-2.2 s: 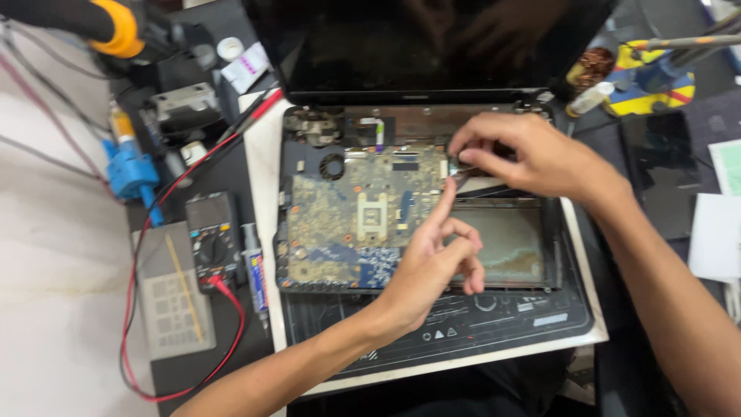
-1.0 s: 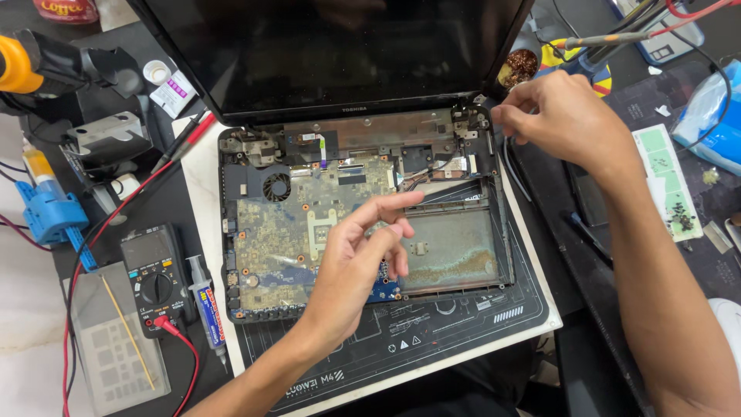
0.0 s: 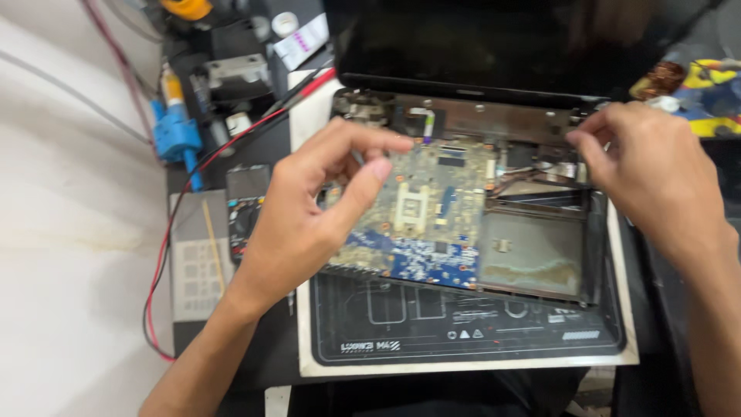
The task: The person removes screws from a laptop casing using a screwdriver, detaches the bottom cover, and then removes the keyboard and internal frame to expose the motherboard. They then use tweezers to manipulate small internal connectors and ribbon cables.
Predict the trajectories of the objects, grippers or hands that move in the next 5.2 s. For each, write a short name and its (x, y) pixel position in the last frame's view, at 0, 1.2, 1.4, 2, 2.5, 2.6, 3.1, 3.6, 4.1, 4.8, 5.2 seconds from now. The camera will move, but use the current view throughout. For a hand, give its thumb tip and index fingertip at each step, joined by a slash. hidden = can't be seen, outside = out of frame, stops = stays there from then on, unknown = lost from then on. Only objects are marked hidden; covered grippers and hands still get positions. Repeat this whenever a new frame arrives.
left hand: (381, 173)/(398, 151) (329, 265)/(341, 243) (328, 268)/(342, 244) (324, 256)/(325, 237) (333, 265)/(336, 241) (332, 264)/(334, 241) (348, 240)/(348, 211) (400, 167)/(397, 148) (409, 111)/(408, 100) (463, 144)/(498, 135) (457, 145)/(481, 133)
right hand: (575, 141)/(586, 139) (346, 243)/(323, 220) (349, 248)/(330, 227) (341, 236)/(335, 218) (388, 249)/(365, 229) (406, 244)/(386, 226) (528, 186)/(524, 172) (534, 172)/(534, 156) (558, 161)/(556, 146) (539, 167)/(534, 149) (530, 163)/(532, 145)

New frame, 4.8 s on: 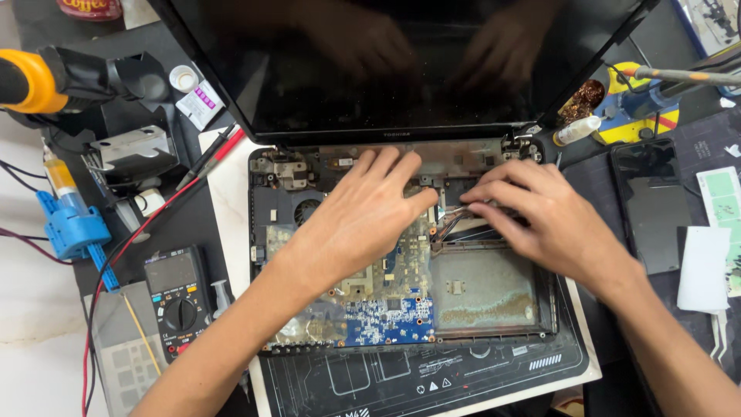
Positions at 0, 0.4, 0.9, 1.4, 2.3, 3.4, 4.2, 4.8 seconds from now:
left hand: (395, 208)/(429, 192) (389, 209)/(412, 193) (373, 199)/(396, 180) (367, 196)/(388, 176) (276, 217)/(267, 186) (260, 201)/(276, 170) (252, 178)/(252, 166) (275, 165)/(264, 163)
right hand: (477, 218)/(469, 200) (468, 215)/(466, 197) (465, 216)/(464, 200) (464, 218)/(460, 201) (469, 208)/(470, 199) (473, 213)/(468, 194) (463, 216)/(462, 196) (411, 223)/(415, 203)

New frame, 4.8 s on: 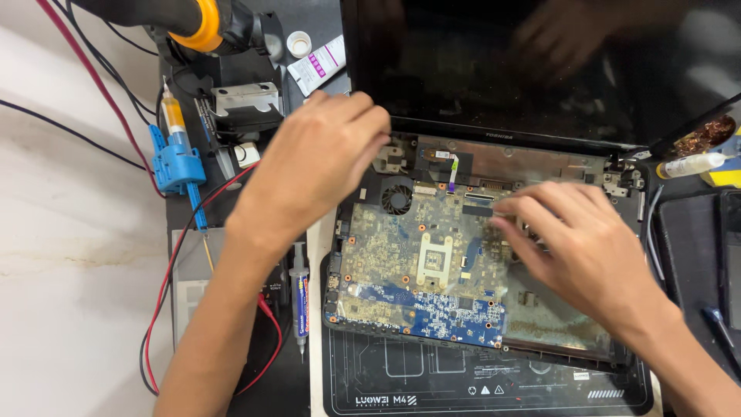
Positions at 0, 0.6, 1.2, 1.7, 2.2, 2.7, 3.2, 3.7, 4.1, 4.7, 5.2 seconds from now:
curved metal tweezers: hidden hidden hidden hidden outside outside outside outside (676, 263) (484, 187) (473, 189)
left hand: (382, 144)/(372, 139) (353, 127)/(341, 122) (396, 160)/(385, 151) (415, 199)/(438, 186) (443, 228)/(455, 215) (468, 277)/(490, 263) (485, 283)/(493, 265) (477, 266)/(478, 249) (452, 219)/(451, 201) (400, 146)/(395, 140) (405, 153)/(401, 141)
right hand: (498, 231)/(507, 211) (462, 213)/(441, 187) (459, 189)/(462, 177) (493, 217)/(516, 211) (737, 242)/outside outside outside outside (633, 261)/(632, 243) (465, 199)/(463, 185) (453, 198)/(459, 189)

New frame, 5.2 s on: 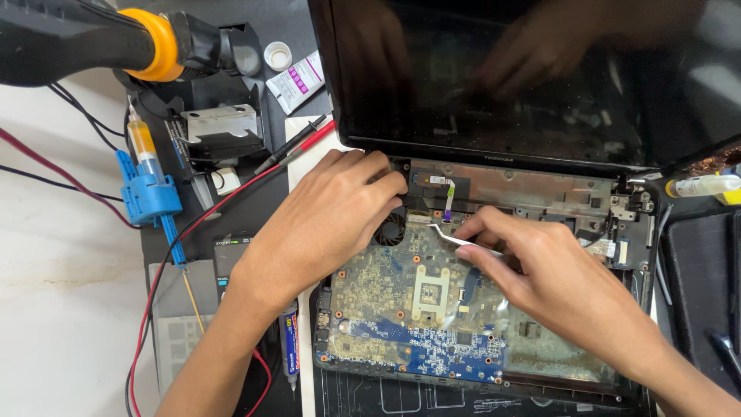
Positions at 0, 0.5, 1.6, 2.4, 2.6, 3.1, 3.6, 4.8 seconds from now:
curved metal tweezers: (477, 247) (477, 250) (472, 255) (469, 256) (465, 257) (458, 254) (449, 248) (492, 237)
left hand: (397, 208)/(392, 192) (407, 228)/(411, 202) (411, 240)/(422, 207) (415, 242)/(428, 210) (415, 243)/(429, 209) (416, 242)/(430, 208) (418, 237)/(419, 205) (387, 220)/(402, 211)
right hand: (455, 256)/(461, 239) (448, 254)/(455, 243) (450, 261)/(459, 248) (446, 261)/(456, 240) (447, 265)/(456, 243) (446, 265)/(459, 246) (445, 261)/(459, 243) (485, 247)/(481, 228)

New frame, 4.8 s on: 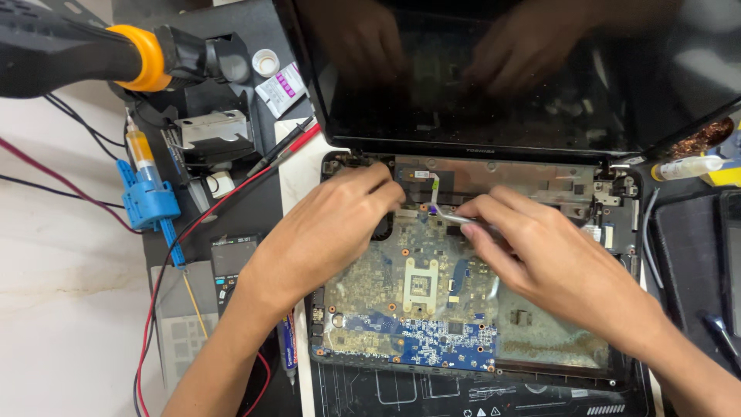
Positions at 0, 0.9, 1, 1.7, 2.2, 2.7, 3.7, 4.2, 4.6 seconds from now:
curved metal tweezers: (472, 224) (477, 264) (471, 265) (473, 264) (470, 266) (472, 266) (467, 268) stops
right hand: (467, 234)/(464, 217) (437, 239)/(447, 226) (436, 246)/(447, 232) (437, 248)/(445, 233) (436, 252)/(447, 240) (437, 251)/(443, 237) (434, 255)/(444, 242) (432, 253)/(442, 240) (434, 251)/(442, 237)

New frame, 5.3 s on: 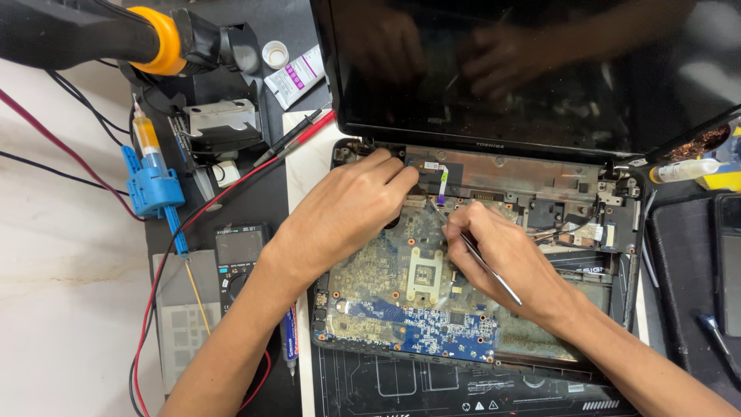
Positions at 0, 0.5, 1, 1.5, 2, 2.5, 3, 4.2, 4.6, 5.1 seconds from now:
curved metal tweezers: (480, 259) (482, 260) (486, 255) (548, 221) (604, 201) (597, 204) (603, 205) (549, 204) (533, 219) (537, 220)
left hand: (391, 196)/(399, 183) (393, 194)/(397, 185) (413, 208)/(406, 176) (405, 199)/(413, 181) (410, 185)/(402, 181) (412, 179)/(401, 175) (408, 172)/(400, 164) (562, 366)/(524, 270) (551, 345)/(499, 247) (550, 346)/(501, 249)
right hand: (450, 245)/(458, 231) (451, 245)/(460, 232) (453, 241)/(461, 229) (498, 199)/(509, 187) (540, 181)/(546, 167) (534, 184)/(536, 173) (537, 189)/(540, 180) (547, 218)/(554, 208) (525, 233)/(516, 214) (526, 233)/(517, 214)

